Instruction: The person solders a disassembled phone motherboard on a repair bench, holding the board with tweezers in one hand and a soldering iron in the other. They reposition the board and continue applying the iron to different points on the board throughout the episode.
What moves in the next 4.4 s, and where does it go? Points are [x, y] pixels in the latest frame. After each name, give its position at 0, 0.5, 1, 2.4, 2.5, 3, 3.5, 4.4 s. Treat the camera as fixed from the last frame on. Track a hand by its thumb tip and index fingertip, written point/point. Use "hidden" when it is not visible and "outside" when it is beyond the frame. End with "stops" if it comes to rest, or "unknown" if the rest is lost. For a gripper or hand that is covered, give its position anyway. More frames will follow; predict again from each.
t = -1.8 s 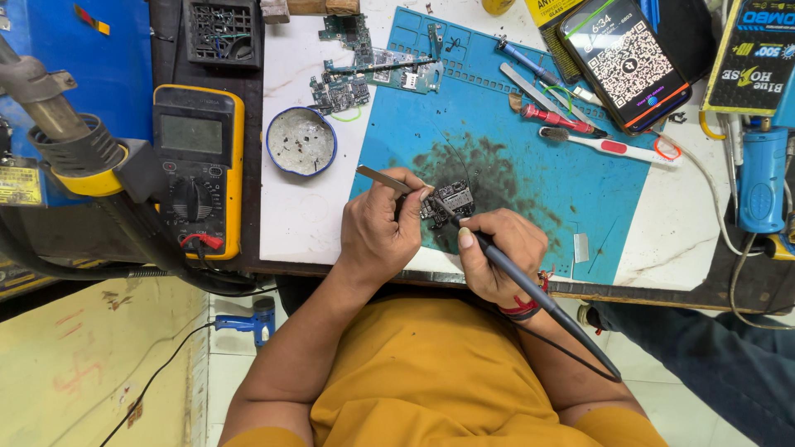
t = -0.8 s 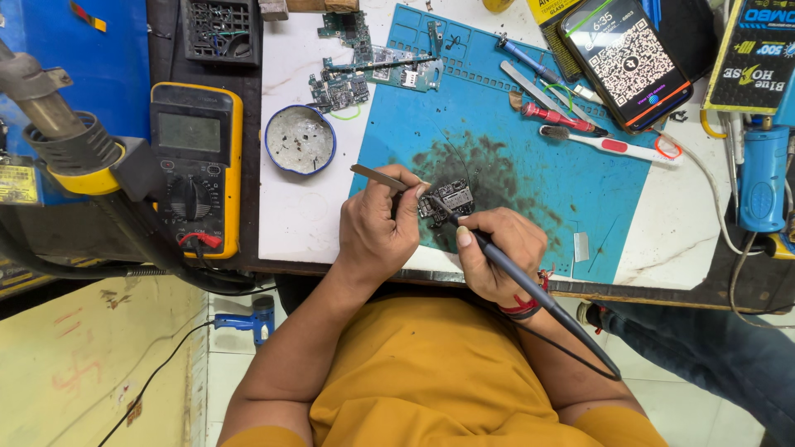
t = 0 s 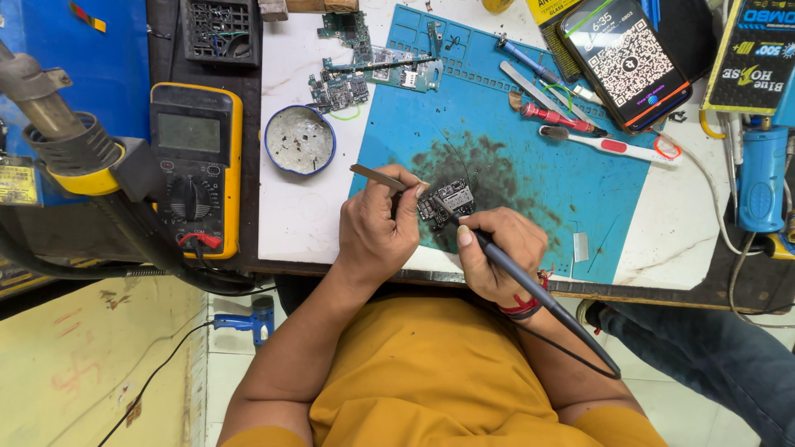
grey-blue soldering iron: [512, 269] [518, 269] [465, 237] [517, 269] stops
small dark phone motherboard: [446, 202] [446, 201] [438, 206] [427, 216] stops
right hand: [465, 225]/[469, 221] [473, 221]/[477, 215] [442, 223]/[450, 191] [465, 225]/[468, 222] stops

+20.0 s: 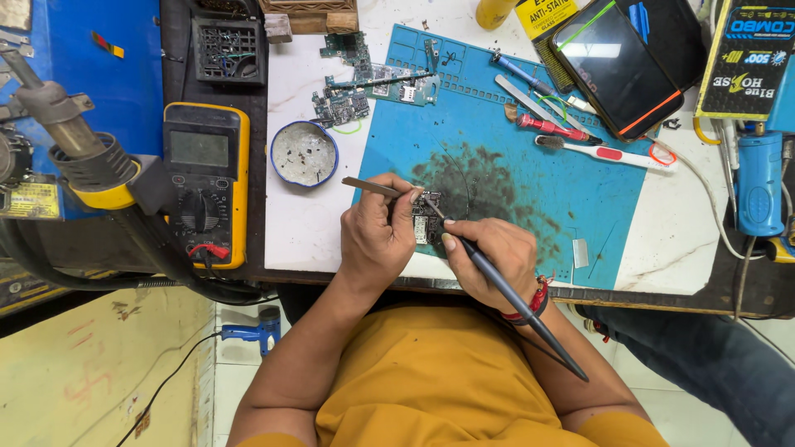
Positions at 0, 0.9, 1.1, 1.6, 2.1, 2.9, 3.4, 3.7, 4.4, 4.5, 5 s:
grey-blue soldering iron: [494, 276] [499, 274] [501, 272] [494, 270] [491, 270] [529, 268] [515, 268] stops
metal tweezers: [383, 190] [385, 192] [372, 197] [271, 202] [281, 187] [374, 201] [380, 199] stops
left hand: [413, 190]/[404, 186] [413, 190]/[407, 184] [407, 199]/[404, 183] [305, 171]/[293, 161] [312, 170]/[301, 161] [411, 198]/[407, 191] stops
right hand: [447, 234]/[451, 225] [452, 233]/[457, 227] [458, 230]/[464, 221] [454, 230]/[462, 217] [452, 230]/[460, 218] [477, 224]/[478, 215] [460, 225]/[466, 220] stops

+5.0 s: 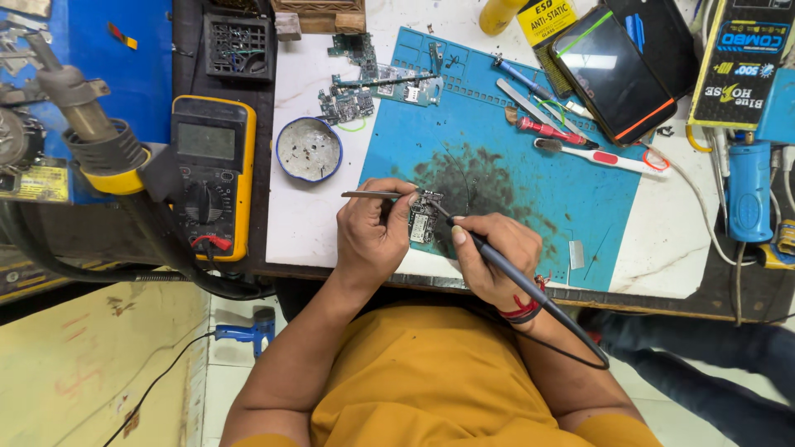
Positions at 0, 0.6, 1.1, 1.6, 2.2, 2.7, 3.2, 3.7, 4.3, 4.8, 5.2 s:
grey-blue soldering iron: [507, 267] [507, 272] [467, 244] [447, 233] [521, 269] [515, 275] [512, 276] [510, 275] [512, 276] [509, 276] [505, 277]
metal tweezers: [383, 195] [382, 195] [361, 199] [342, 194] [397, 207] [397, 207] [396, 206] [394, 206] [394, 206] [391, 206] [387, 204]
left hand: [412, 192]/[406, 189] [411, 194]/[406, 191] [398, 193]/[393, 188] [379, 192]/[368, 181] [426, 205]/[426, 196] [425, 205]/[424, 197] [423, 204]/[421, 197] [424, 205]/[420, 197] [425, 205]/[421, 197] [420, 203]/[417, 196] [418, 202]/[414, 195]
right hand: [457, 226]/[462, 222] [456, 229]/[458, 225] [437, 237]/[449, 198] [408, 230]/[442, 180] [483, 231]/[490, 222] [473, 235]/[478, 232] [473, 235]/[478, 232] [470, 235]/[474, 228] stops

